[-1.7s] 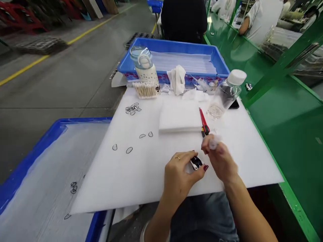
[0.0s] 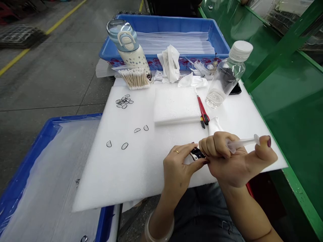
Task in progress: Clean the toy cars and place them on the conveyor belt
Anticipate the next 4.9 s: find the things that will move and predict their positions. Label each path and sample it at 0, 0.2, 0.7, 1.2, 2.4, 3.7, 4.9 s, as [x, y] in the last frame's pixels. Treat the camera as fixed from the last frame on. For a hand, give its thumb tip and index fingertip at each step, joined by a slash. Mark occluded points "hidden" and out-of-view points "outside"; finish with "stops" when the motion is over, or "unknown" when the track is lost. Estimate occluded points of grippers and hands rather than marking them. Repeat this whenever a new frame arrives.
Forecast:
black and white toy car: [197, 153] [196, 152] [199, 162] [199, 162] [196, 158] stops
clear plastic syringe: [235, 144] [224, 146] [199, 89] stops
white wiping tissue: [215, 126] [215, 126] [215, 126] [233, 150] [260, 101] [282, 24] hidden
clear bottle with white cap: [228, 75] [228, 75] [228, 75] [228, 75] [285, 79] [233, 84] [229, 81]
small black-rimmed car window piece: [125, 146] [125, 146] [125, 146] [125, 146] hidden hidden [187, 177]
left hand: [207, 158]/[198, 147] [207, 157]/[199, 148] [201, 168]/[202, 151] [207, 172]/[204, 151] [135, 145]/[144, 138] [122, 147]/[132, 150] [185, 178]/[185, 164]
right hand: [272, 129]/[230, 156] [282, 133]/[232, 160] [237, 98]/[231, 106] [246, 121]/[247, 124] [291, 87]/[273, 79] [247, 48]/[250, 48] [201, 180]/[199, 183]

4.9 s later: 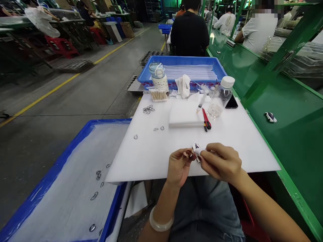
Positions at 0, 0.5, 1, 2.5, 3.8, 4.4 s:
white wiping tissue: hidden [234, 146] [246, 150] [216, 148] [223, 149] [223, 145]
small black-rimmed car window piece: [191, 154] [190, 154] [190, 153] [197, 149] hidden hidden
left hand: [189, 154]/[190, 151] [192, 154]/[191, 151] [190, 156]/[190, 152] [196, 156]/[196, 149] [199, 161]/[204, 149] [198, 157]/[199, 151]
right hand: [200, 155]/[198, 157] [241, 136]/[238, 137] [272, 142]/[267, 144] [204, 152]/[208, 149] [217, 153]/[214, 152] [208, 154]/[203, 152]

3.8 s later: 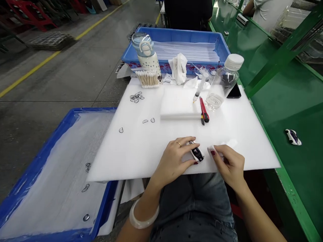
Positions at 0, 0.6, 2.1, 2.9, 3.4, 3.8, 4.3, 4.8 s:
black and white toy car: [196, 153] [192, 154] [196, 150] [192, 154] [186, 155] [255, 137] outside [305, 197]
black and white toy car: [293, 137] [293, 137] [293, 137] [293, 137] [293, 137] [293, 137] [293, 137] [182, 159]
left hand: [194, 158]/[200, 145] [193, 155]/[195, 148] [194, 155]/[194, 149] [192, 156]/[192, 148] [189, 153]/[183, 136] [186, 149]/[183, 137] [190, 152]/[189, 144] [187, 154]/[190, 137]
right hand: [214, 151]/[211, 150] [204, 151]/[199, 149] [205, 161]/[200, 153] [202, 166]/[198, 157] [206, 163]/[199, 153] [253, 144]/[258, 129] outside [197, 154]/[182, 147]

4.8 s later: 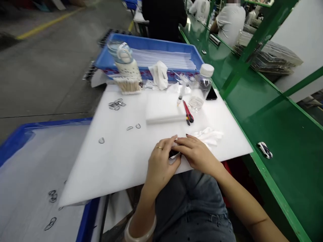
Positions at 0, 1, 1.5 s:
black and white toy car: [174, 153] [174, 148] [175, 146]
clear plastic syringe: [182, 92] [177, 118] [196, 129]
left hand: [177, 153]/[179, 136] [182, 151]/[181, 141] [182, 147]/[182, 142]
right hand: [187, 150]/[172, 146] [171, 122]/[177, 124] [212, 111]/[197, 142]

